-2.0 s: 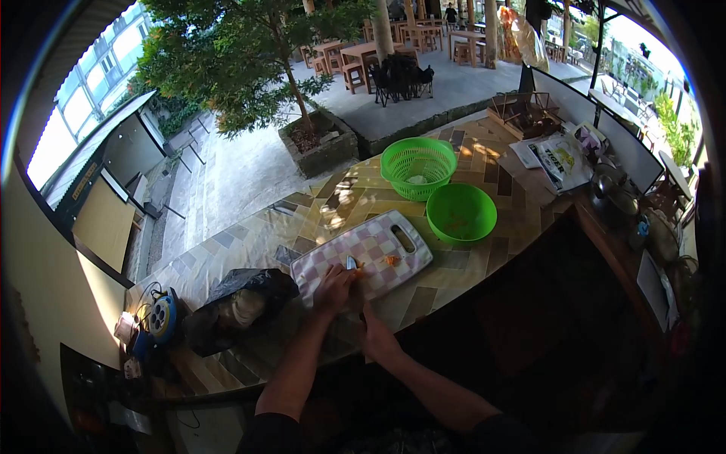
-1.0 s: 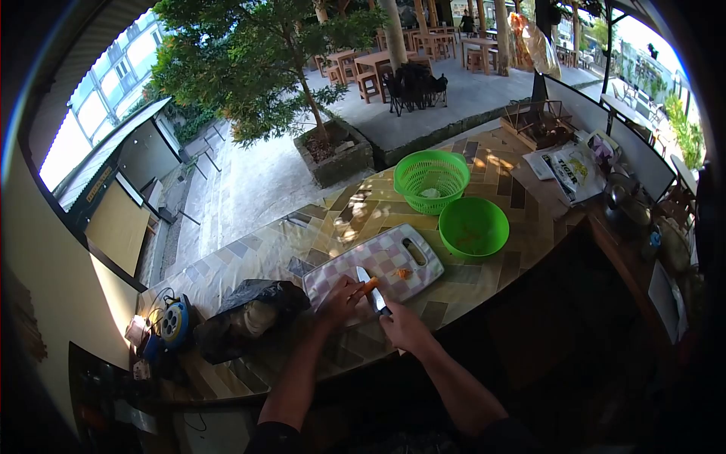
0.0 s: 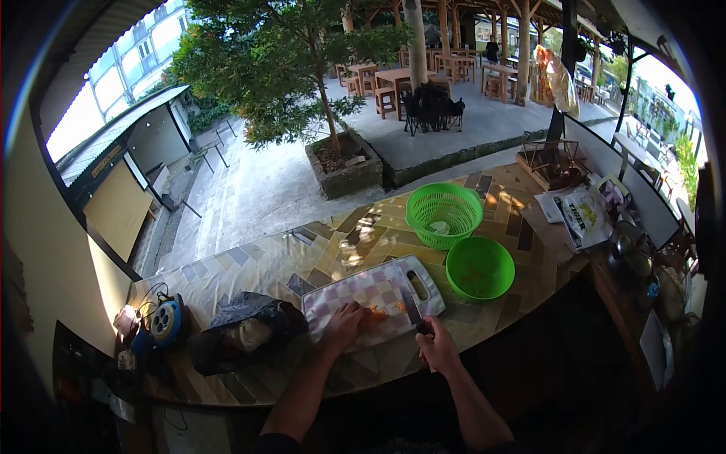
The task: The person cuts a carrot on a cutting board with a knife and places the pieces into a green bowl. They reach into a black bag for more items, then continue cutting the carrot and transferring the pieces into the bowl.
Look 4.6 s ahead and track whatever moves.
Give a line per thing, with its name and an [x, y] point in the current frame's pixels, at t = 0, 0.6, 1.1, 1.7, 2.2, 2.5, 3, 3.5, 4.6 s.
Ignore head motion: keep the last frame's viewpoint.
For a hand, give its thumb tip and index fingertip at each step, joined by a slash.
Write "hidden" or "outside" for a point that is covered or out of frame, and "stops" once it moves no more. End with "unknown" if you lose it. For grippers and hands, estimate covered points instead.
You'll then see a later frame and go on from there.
kitchen knife: [412, 309] [385, 314] [359, 324] [352, 315] [366, 302] [368, 310] [360, 312] [360, 312] [361, 320]
thin carrot piece: hidden hidden hidden [350, 335] [348, 320] [349, 323] [359, 320] [360, 319] [365, 326]
left hand: [368, 323]/[369, 312] [355, 332]/[353, 321] [354, 334]/[350, 327] [355, 333]/[352, 327] [352, 328]/[347, 322] [358, 325]/[351, 318] [362, 328]/[358, 321] [362, 326]/[358, 318] [365, 292]/[365, 271]
right hand: [418, 335]/[423, 320] [401, 343]/[403, 328] [379, 357]/[381, 345] [362, 341]/[368, 337] [378, 328]/[385, 323] [379, 336]/[384, 331] [378, 339]/[382, 332] [374, 340]/[379, 334] [370, 338]/[372, 335]

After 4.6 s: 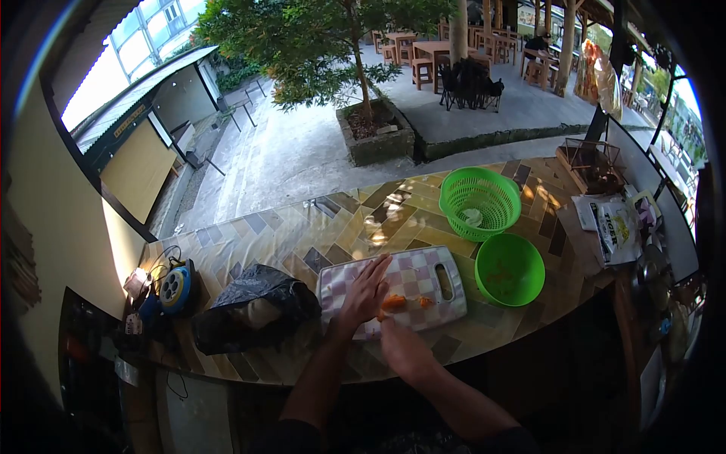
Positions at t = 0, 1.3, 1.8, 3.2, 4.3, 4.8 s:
kitchen knife: [378, 311] [372, 307] [372, 306] [367, 302] [427, 292] [423, 288]
thin carrot piece: [381, 318] [371, 315] [369, 315] [369, 319] hidden [352, 295]
left hand: [386, 281]/[389, 258] [373, 319]/[369, 315] [372, 319]/[369, 313] [372, 324]/[368, 313] [383, 315]/[381, 299] [395, 308]/[394, 291]
right hand: [385, 332]/[387, 328] [379, 332]/[385, 329] [378, 330]/[383, 327] [380, 338]/[380, 329] [436, 320]/[442, 319] [433, 313]/[439, 312]

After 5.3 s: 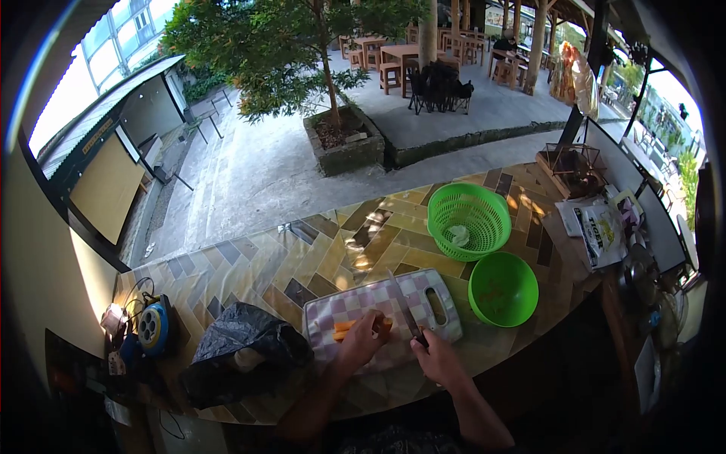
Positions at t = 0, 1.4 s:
kitchen knife: [408, 316] [393, 335]
right hand: [412, 340]/[417, 340] [400, 355]/[407, 356]

